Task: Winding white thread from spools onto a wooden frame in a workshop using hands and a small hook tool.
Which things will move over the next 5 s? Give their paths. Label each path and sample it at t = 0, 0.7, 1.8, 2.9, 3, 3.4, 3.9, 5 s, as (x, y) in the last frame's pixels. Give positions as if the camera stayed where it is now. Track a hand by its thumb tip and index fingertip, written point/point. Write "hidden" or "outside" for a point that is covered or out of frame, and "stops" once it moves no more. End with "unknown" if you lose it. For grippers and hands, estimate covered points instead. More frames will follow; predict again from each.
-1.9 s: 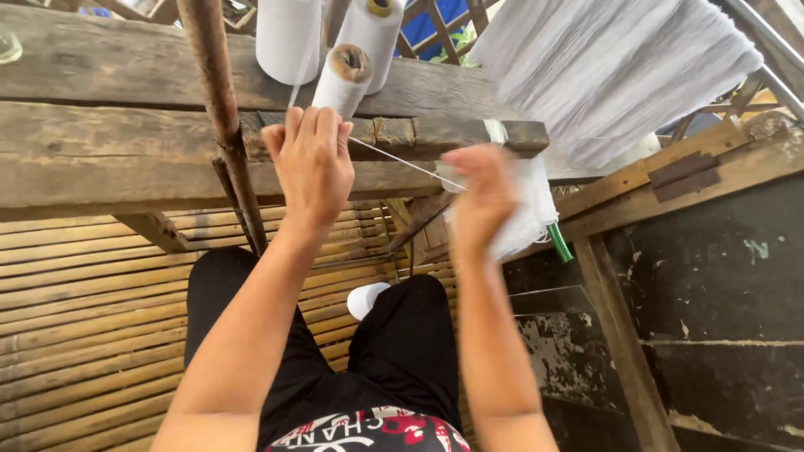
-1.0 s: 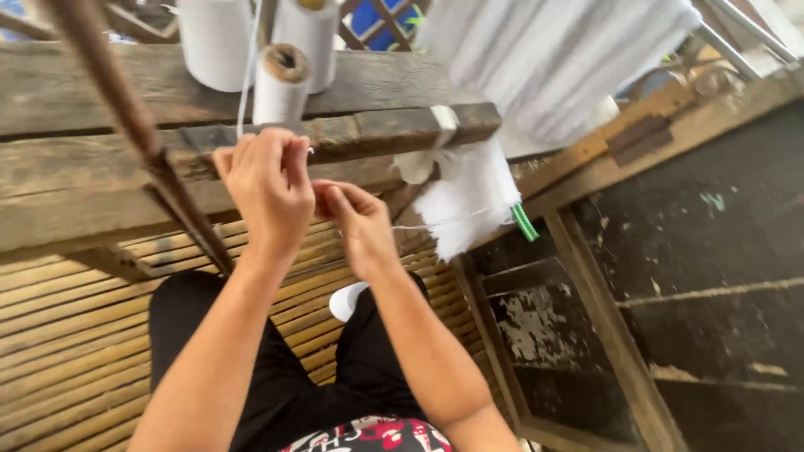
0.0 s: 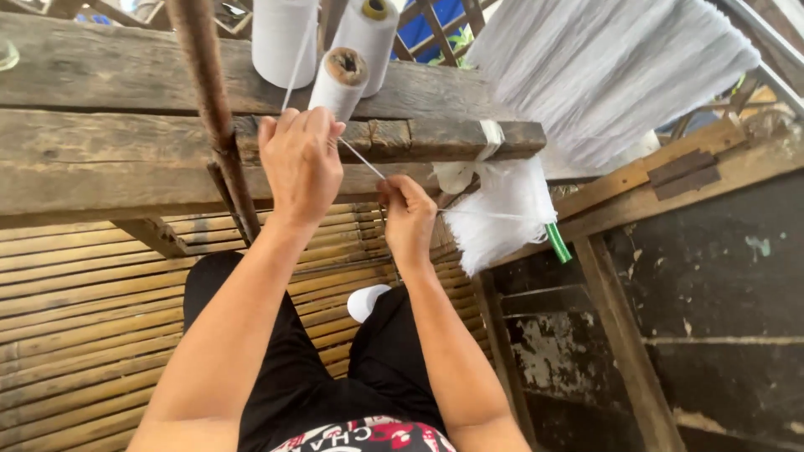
white thread: (362, 158) (359, 161) (411, 211) (463, 156) (455, 162) (423, 250) (411, 216) (434, 266)
left hand: (342, 121)/(335, 134) (332, 132)/(325, 145) (474, 266)/(469, 255) (521, 207)/(512, 205) (488, 219)/(481, 216) (405, 258)/(398, 256) (429, 270)/(425, 271) (471, 258)/(473, 259)
right hand: (384, 180)/(377, 182) (380, 178)/(372, 182) (450, 310)/(445, 303) (573, 228)/(569, 222) (581, 236)/(577, 231) (476, 269)/(473, 265) (415, 276)/(415, 271) (408, 276)/(406, 270)

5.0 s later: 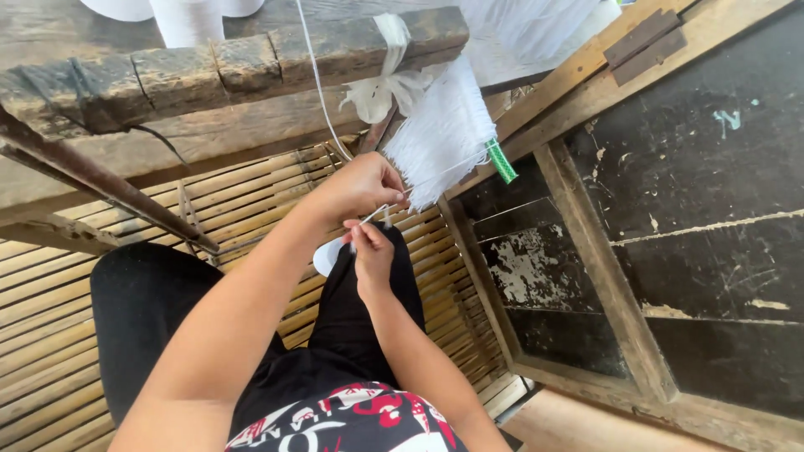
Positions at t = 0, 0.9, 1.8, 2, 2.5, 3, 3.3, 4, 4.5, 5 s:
white thread: (372, 213) (285, 156) (243, 96) (228, 94) (219, 114) (209, 83) (213, 143) (222, 83) (201, 88) (273, 177)
left hand: (406, 198)/(410, 199) (332, 197)/(342, 156) (156, 58)/(150, 87) (154, 59)/(145, 89) (156, 62)/(146, 90) (185, 72)/(178, 103) (279, 176)/(272, 198) (163, 54)/(157, 73) (157, 91)/(182, 107) (177, 172)/(183, 188)
right hand: (351, 228)/(347, 222) (339, 229)/(323, 230) (344, 77)/(323, 87) (293, 101)/(281, 105) (285, 145)/(272, 148) (256, 184)/(248, 179) (296, 176)/(287, 175) (296, 102)/(281, 96) (237, 160)/(224, 151) (507, 171)/(500, 173)

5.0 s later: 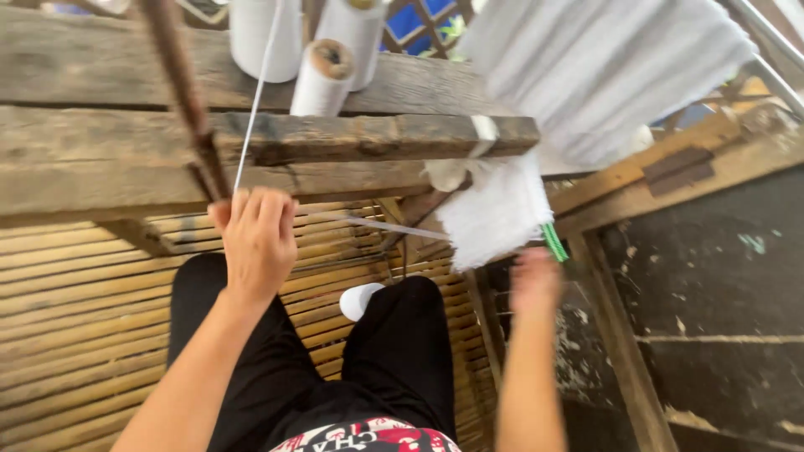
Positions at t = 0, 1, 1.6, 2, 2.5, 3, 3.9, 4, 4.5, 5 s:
white thread: (352, 220) (388, 240) (333, 152) (375, 237) (344, 129) (345, 186) (350, 169) (386, 162) (366, 237) (361, 152)
left hand: (292, 203)/(293, 217) (341, 220)/(340, 234) (328, 131)/(317, 149) (324, 218)/(322, 230) (320, 120)/(312, 136) (273, 164)/(273, 180) (285, 141)/(279, 155) (313, 118)/(304, 134) (331, 222)/(327, 232) (340, 123)/(330, 138)
right hand: (547, 251)/(541, 251) (481, 260)/(487, 262) (349, 191)/(343, 186) (468, 264)/(473, 257) (365, 186)/(357, 190) (604, 229)/(587, 239) (614, 190)/(620, 197) (552, 158)/(531, 158) (409, 246)/(415, 248) (403, 179)/(394, 179)

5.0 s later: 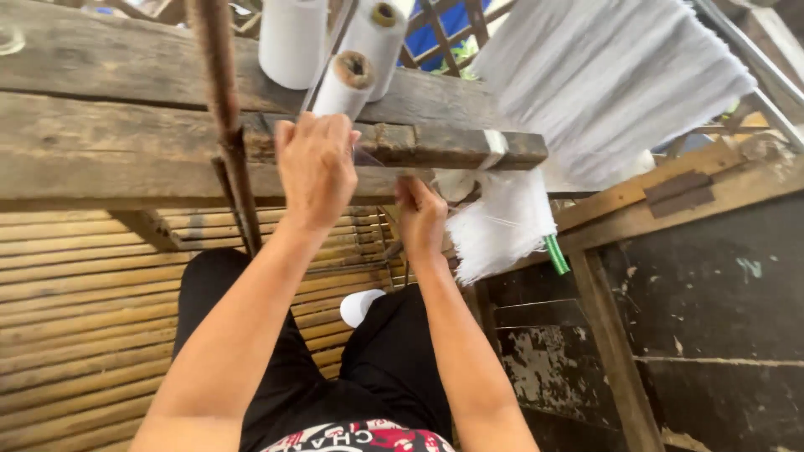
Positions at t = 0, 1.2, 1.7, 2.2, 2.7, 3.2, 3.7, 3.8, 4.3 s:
white thread: (369, 156) (371, 248) (367, 148) (249, 153) (337, 167) (351, 200) (368, 153) (356, 144) (340, 191)
left hand: (352, 127)/(341, 140) (331, 229)/(330, 234) (346, 120)/(332, 132) (301, 184)/(298, 199) (372, 193)/(363, 210) (284, 173)/(280, 186) (338, 123)/(325, 139) (341, 120)/(327, 135) (377, 228)/(373, 239)
right hand: (409, 185)/(400, 184) (415, 263)/(420, 260) (407, 173)/(395, 176) (539, 274)/(539, 276) (375, 232)/(362, 221) (617, 246)/(613, 252) (396, 180)/(387, 180) (392, 193)/(382, 193) (395, 224)/(391, 226)

